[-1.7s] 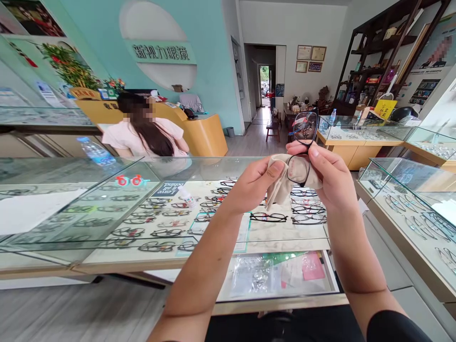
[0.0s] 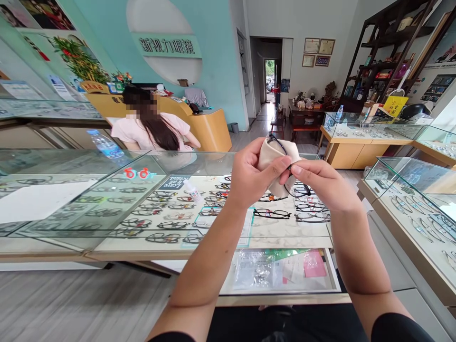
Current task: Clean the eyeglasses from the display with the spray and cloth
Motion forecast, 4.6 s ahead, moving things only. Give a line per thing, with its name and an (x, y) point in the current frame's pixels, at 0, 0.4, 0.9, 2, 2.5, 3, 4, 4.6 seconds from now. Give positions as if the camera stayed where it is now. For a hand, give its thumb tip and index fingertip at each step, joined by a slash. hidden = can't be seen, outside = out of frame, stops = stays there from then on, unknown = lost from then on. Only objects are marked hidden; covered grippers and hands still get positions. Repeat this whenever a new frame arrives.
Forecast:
black eyeglasses with blue temple tips: (289, 165) (285, 169) (292, 163) (283, 169) (291, 164) (283, 169) (279, 171) (279, 168)
left hand: (297, 154)/(279, 158) (272, 135)/(268, 162) (296, 162)/(284, 155) (279, 138)/(265, 164) (290, 158)/(285, 154) (287, 145)/(272, 161) (268, 135)/(266, 161) (283, 141)/(267, 161)
right hand: (289, 166)/(282, 186) (282, 168)/(278, 191) (291, 159)/(285, 180) (281, 170)/(280, 194) (293, 161)/(291, 185) (282, 167)/(281, 191) (278, 168)/(277, 192) (278, 167)/(277, 192)

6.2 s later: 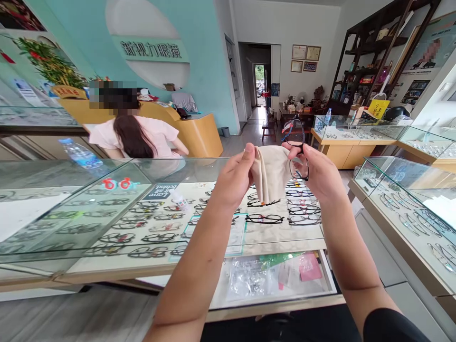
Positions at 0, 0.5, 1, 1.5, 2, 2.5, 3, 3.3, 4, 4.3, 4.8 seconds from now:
beige cleaning cloth: (270, 171) (270, 172) (266, 165) (274, 172) (249, 175) (255, 176) (225, 170) (227, 166) (233, 172) stops
black eyeglasses with blue temple tips: (296, 148) (296, 149) (275, 154) (290, 147) (309, 154) (298, 174) (283, 149) (278, 145) (280, 144) (277, 140) (276, 139)
left hand: (260, 139)/(268, 158) (262, 142)/(270, 157) (254, 141)/(276, 151) (276, 151)/(287, 166) (266, 153)/(263, 153) (293, 181)/(276, 151) (265, 163)/(237, 137) (260, 154)/(237, 138) (261, 154)/(243, 134) (261, 154)/(241, 133) (264, 155)/(236, 132)
right hand: (299, 141)/(290, 158) (299, 142)/(286, 160) (270, 163)/(271, 173) (282, 153)/(281, 167) (312, 148)/(299, 173) (297, 165)/(298, 196) (300, 175)/(313, 136) (294, 160)/(307, 135) (299, 160)/(309, 141) (300, 156)/(307, 132) (298, 152)/(304, 130)

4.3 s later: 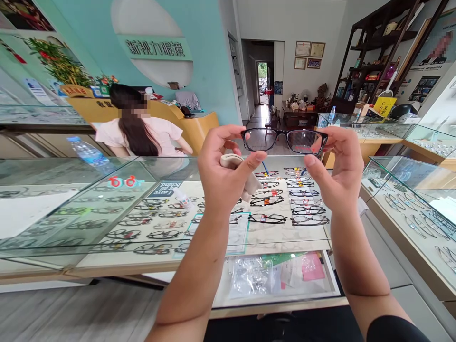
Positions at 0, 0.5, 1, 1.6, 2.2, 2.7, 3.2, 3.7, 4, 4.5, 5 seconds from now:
left hand: (265, 153)/(245, 131) (269, 154)/(240, 130) (265, 151)/(243, 129) (270, 158)/(243, 128) (272, 156)/(244, 128) (274, 155)/(247, 129) (259, 147)/(241, 123) (259, 145)/(247, 126) (259, 145)/(247, 127) (260, 146)/(248, 129) (265, 149)/(244, 128)
right hand: (305, 155)/(314, 131) (303, 151)/(310, 128) (302, 149)/(311, 129) (299, 150)/(303, 132) (299, 150)/(301, 134) (299, 151)/(300, 135) (302, 149)/(310, 127) (303, 150)/(313, 132) (300, 152)/(313, 132) (301, 151)/(312, 132) (304, 150)/(307, 132)

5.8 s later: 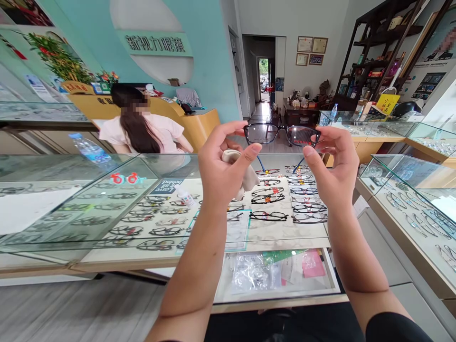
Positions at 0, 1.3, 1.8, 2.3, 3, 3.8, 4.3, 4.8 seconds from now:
beige cleaning cloth: (242, 170) (244, 170) (237, 165) (242, 166) (244, 167) (253, 170) (256, 178) (255, 179)
left hand: (262, 143)/(247, 125) (262, 150)/(239, 116) (267, 150)/(228, 120) (261, 149)/(228, 117) (272, 152)/(240, 122) (281, 154)/(252, 127) (271, 150)/(243, 127) (271, 148)/(247, 127)
right hand: (305, 149)/(313, 130) (294, 156)/(304, 129) (296, 152)/(308, 116) (315, 144)/(311, 122) (327, 137)/(320, 131) (328, 132)/(314, 135) (322, 135)/(309, 144) (318, 134)/(310, 145)

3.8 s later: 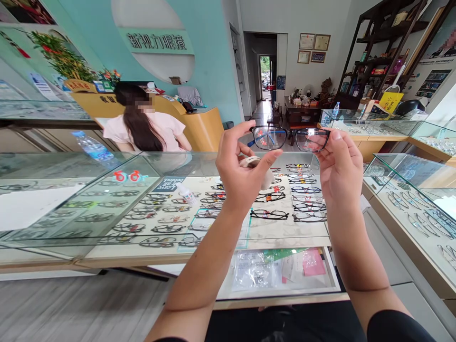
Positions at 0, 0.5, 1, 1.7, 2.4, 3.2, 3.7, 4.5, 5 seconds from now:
beige cleaning cloth: (255, 168) (258, 177) (257, 177) (249, 192) (256, 196) (215, 193) stops
black eyeglasses with blue temple tips: (291, 138) (285, 138) (283, 137) (287, 153) (288, 148) (263, 207) (265, 207) (266, 208) (266, 213)
left hand: (284, 152)/(255, 125) (274, 149)/(246, 125) (274, 147)/(249, 125) (273, 147)/(272, 158) (285, 154)/(282, 167) (245, 150)/(243, 153) (248, 148)/(247, 157) (250, 148)/(248, 159) (248, 149)/(246, 161)
right hand: (331, 130)/(317, 133) (325, 133)/(312, 143) (321, 132)/(313, 144) (285, 166)/(284, 136) (287, 163)/(285, 156) (273, 202)/(273, 204) (269, 209)/(271, 203) (270, 203)/(271, 198) (268, 210)/(269, 203)

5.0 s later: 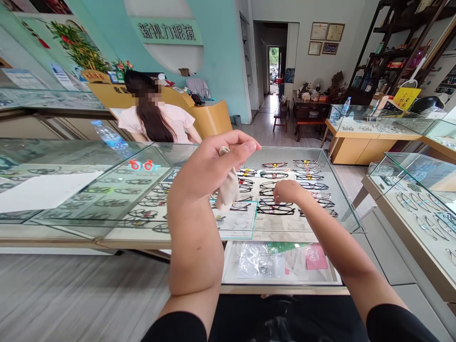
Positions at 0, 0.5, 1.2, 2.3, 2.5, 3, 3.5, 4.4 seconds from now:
beige cleaning cloth: (228, 184) (228, 185) (229, 183) (251, 181) (253, 179) (257, 181) (233, 146) (265, 171)
black eyeglasses with orange-red tag: (268, 193) (274, 192) (286, 160) (282, 146) (283, 147) (290, 150) (295, 161) (303, 150)
left hand: (260, 141)/(257, 153) (260, 144)/(258, 153) (262, 144)/(258, 152) (280, 151)/(277, 152) (290, 150)/(276, 154) (292, 153)/(277, 158) (257, 133)/(257, 137) (292, 164)/(298, 160)
right hand: (274, 204)/(275, 198) (274, 193)/(276, 186) (296, 165)/(290, 164) (292, 163)/(271, 153) (290, 164)/(274, 160) (290, 154)/(292, 160) (292, 165)/(299, 169) (302, 149)/(304, 157)

